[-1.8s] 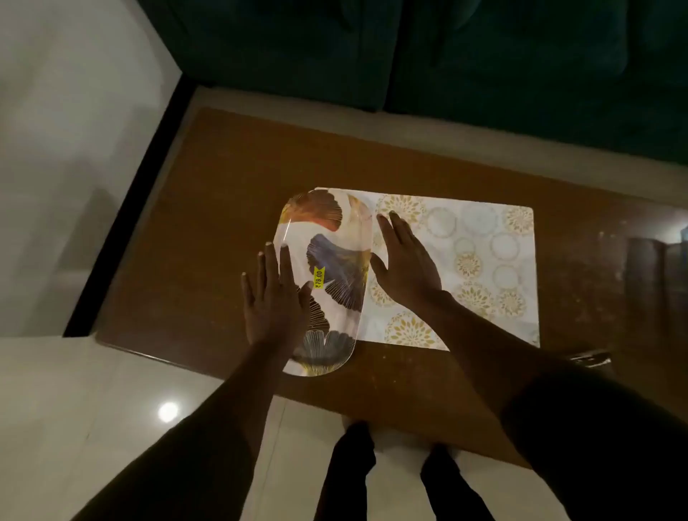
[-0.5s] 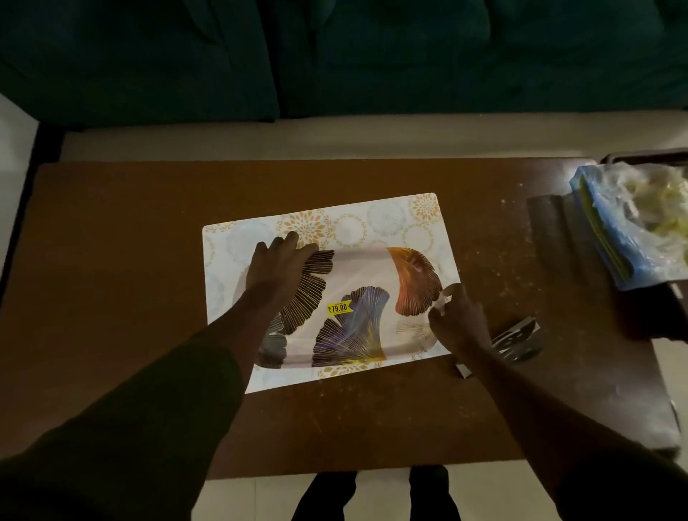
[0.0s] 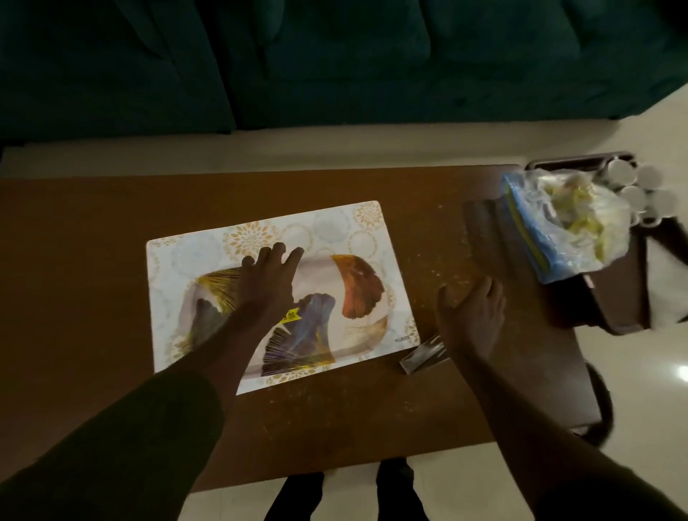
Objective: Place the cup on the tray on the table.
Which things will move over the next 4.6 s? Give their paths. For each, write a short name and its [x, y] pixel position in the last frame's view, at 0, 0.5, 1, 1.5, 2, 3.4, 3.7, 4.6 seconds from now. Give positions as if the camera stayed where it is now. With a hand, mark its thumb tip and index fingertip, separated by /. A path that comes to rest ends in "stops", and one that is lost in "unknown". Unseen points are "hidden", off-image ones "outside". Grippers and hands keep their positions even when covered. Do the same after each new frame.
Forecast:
metal napkin holder: [428, 353] [452, 330] [434, 301] stops
white cup: [632, 200] [632, 200] [632, 200] [632, 200] [632, 200] [652, 203] [670, 180] [272, 283]
white cup: [662, 204] [662, 204] [662, 204] [662, 204] [662, 204] [684, 207] outside [312, 269]
left hand: [283, 284]/[294, 248] [381, 284]/[386, 254] [387, 286]/[391, 255] [429, 254]/[415, 232] [495, 217]/[485, 189] [656, 212]/[660, 179] [675, 193]/[676, 154] [289, 292]/[256, 259]
right hand: [443, 289]/[478, 280] [438, 331]/[470, 302] [427, 315]/[438, 280] [495, 249]/[499, 243] [620, 227]/[623, 212] [669, 214]/outside [685, 198]/outside [325, 291]/[302, 250]

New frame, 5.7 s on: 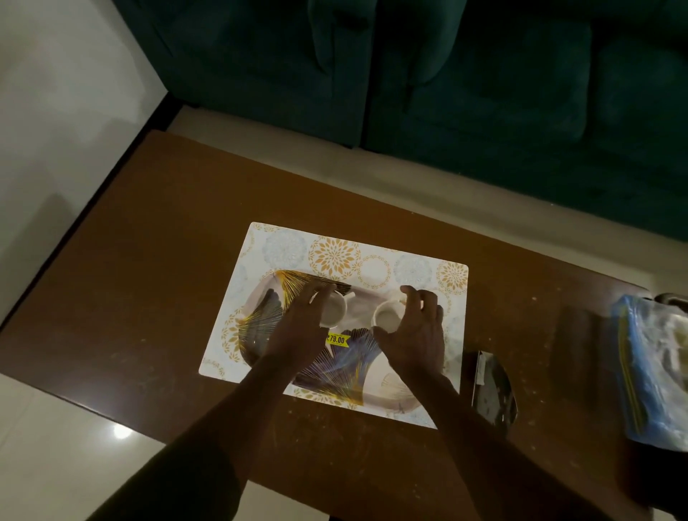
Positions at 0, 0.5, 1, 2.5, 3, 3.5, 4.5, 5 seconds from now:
white cup: [390, 317] [369, 309] [372, 310] hidden hidden [370, 310] stops
white cup: hidden hidden hidden outside outside [614, 313] [320, 359] [317, 353]
white cup: hidden hidden hidden outside outside [677, 311] [371, 376] [369, 365]
left hand: [327, 322]/[332, 282] [352, 315]/[329, 278] [338, 343]/[322, 278] outside outside [648, 346]/[646, 286] [338, 378]/[317, 337] [323, 376]/[316, 333]
right hand: [372, 327]/[404, 288] [352, 319]/[378, 290] [353, 325]/[395, 280] outside outside [671, 339]/outside [375, 401]/[364, 356] [361, 385]/[380, 347]

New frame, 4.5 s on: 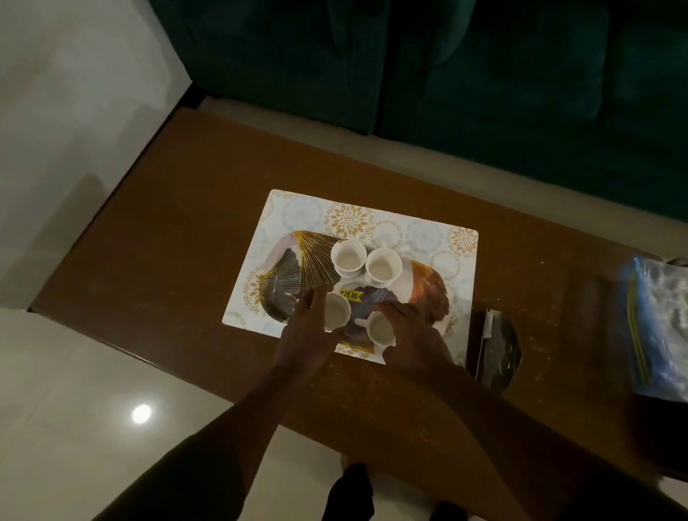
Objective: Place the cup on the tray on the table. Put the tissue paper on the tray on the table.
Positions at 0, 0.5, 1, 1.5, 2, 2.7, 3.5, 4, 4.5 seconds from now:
white cup: [334, 312] [331, 308] [333, 303] [339, 292] hidden hidden hidden hidden hidden
white cup: [382, 328] [380, 319] [373, 311] [372, 302] stops
left hand: [351, 325]/[332, 287] [337, 324]/[331, 285] [341, 313]/[329, 287] [349, 305]/[332, 274] [384, 259]/[355, 218] outside outside unknown
right hand: [386, 347]/[375, 306] [372, 333]/[391, 299] [357, 324]/[391, 294] [356, 313]/[387, 295] [453, 257]/[483, 251] outside outside outside outside

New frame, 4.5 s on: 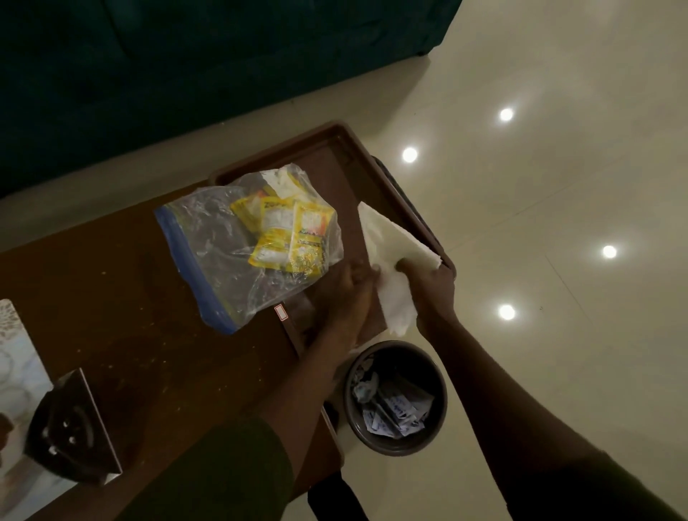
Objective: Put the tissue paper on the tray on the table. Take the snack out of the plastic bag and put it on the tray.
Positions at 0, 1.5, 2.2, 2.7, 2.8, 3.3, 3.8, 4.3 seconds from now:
folded white tissue paper: [393, 261] [7, 414] [24, 447] [40, 430] stops
clear zip bag with blue seal: [249, 245] [249, 245] [249, 245] [249, 245] [249, 245] [249, 245] [254, 244] [245, 210]
yellow snack packet: [291, 236] [291, 236] [291, 236] [291, 236] [291, 236] [291, 236] [293, 236] [276, 219]
yellow snack packet: [251, 211] [251, 211] [251, 211] [251, 211] [251, 211] [251, 211] [251, 211] [246, 189]
left hand: [381, 263]/[374, 262] [10, 392]/[16, 352] [6, 407]/[33, 365] [4, 365]/[12, 342] [26, 348]/[31, 327] [183, 263]/[179, 242] [197, 247]/[183, 250] [211, 195]/[213, 200]
right hand: [397, 267]/[404, 253] [1, 476]/[10, 426] [19, 463]/[23, 445] [64, 387]/[73, 392] [124, 352]/[130, 353] [302, 240]/[298, 227] [307, 228]/[333, 211] [295, 193]/[303, 203]

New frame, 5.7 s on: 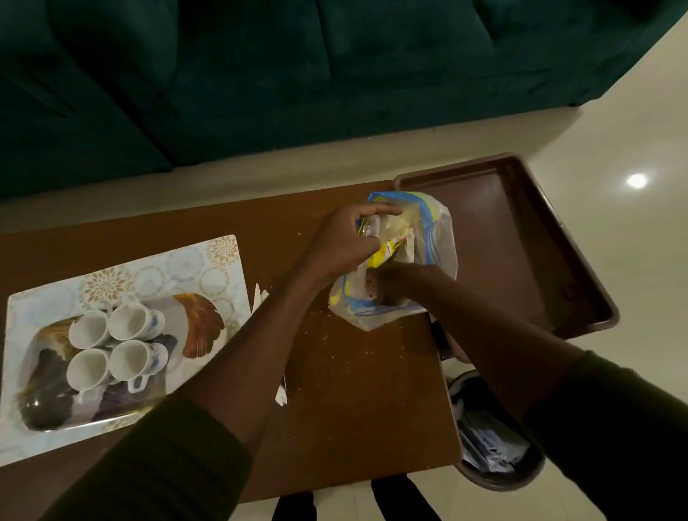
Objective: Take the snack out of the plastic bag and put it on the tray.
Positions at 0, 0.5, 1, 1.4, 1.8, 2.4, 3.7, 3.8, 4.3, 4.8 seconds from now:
clear zip bag with blue seal: [396, 258] [410, 255] [400, 251] [392, 255] [378, 241] [385, 228] [393, 228] [398, 226] [404, 236] [409, 253]
yellow snack packet: [387, 245] [402, 252] [428, 180] [399, 205] [471, 129] [484, 228] [474, 278] [489, 284] stops
yellow snack packet: hidden hidden [402, 246] [398, 245] [394, 244] [409, 238] [418, 232] [421, 230] [398, 260] [393, 256]
left hand: [370, 247]/[406, 211] [378, 239]/[402, 203] [361, 223]/[385, 189] [384, 209]/[383, 200] [367, 213]/[364, 199] [356, 191]/[356, 171] [369, 188]/[374, 170] [371, 190]/[380, 172] [386, 207]/[401, 167] [379, 221]/[390, 184]
right hand: [375, 303]/[367, 279] [392, 280]/[398, 278] [479, 162]/[475, 157] [406, 185]/[406, 185] [466, 144]/[478, 104] [472, 251]/[477, 235] [456, 267]/[493, 242] [478, 213]/[498, 192] [387, 239]/[385, 234] [388, 274]/[386, 240]

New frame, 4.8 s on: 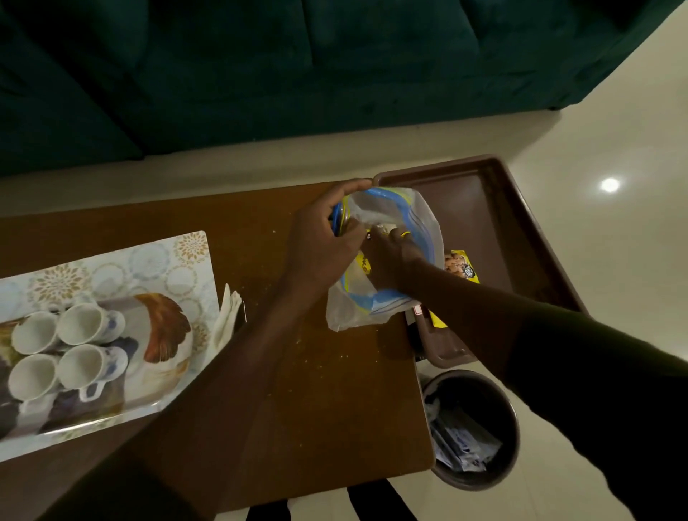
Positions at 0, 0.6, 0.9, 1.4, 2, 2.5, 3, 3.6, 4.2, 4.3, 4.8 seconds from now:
clear zip bag with blue seal: [385, 258] [403, 276] [402, 264] [366, 249] [373, 253] [379, 256] [378, 280] [418, 289] [396, 292] [397, 295] [422, 337]
yellow snack packet: [371, 258] [410, 214] [439, 143] [512, 194] [502, 261] [511, 261] [522, 269] stops
left hand: [354, 223]/[366, 183] [343, 208]/[349, 168] [354, 222]/[368, 184] [333, 208]/[338, 170] [348, 206]/[353, 175] [358, 207]/[365, 175] [379, 212]/[370, 188] [387, 291]/[392, 269] [361, 278]/[354, 256] [359, 273]/[345, 264] [404, 316]/[408, 316]
right hand: [366, 276]/[365, 240] [410, 208]/[399, 201] [460, 149]/[481, 142] [523, 196]/[523, 181] [487, 299]/[504, 282] [490, 262]/[498, 252] [375, 275]/[404, 238] [444, 279]/[440, 264] [432, 323]/[455, 265] [446, 300]/[465, 275] [471, 328]/[476, 319]

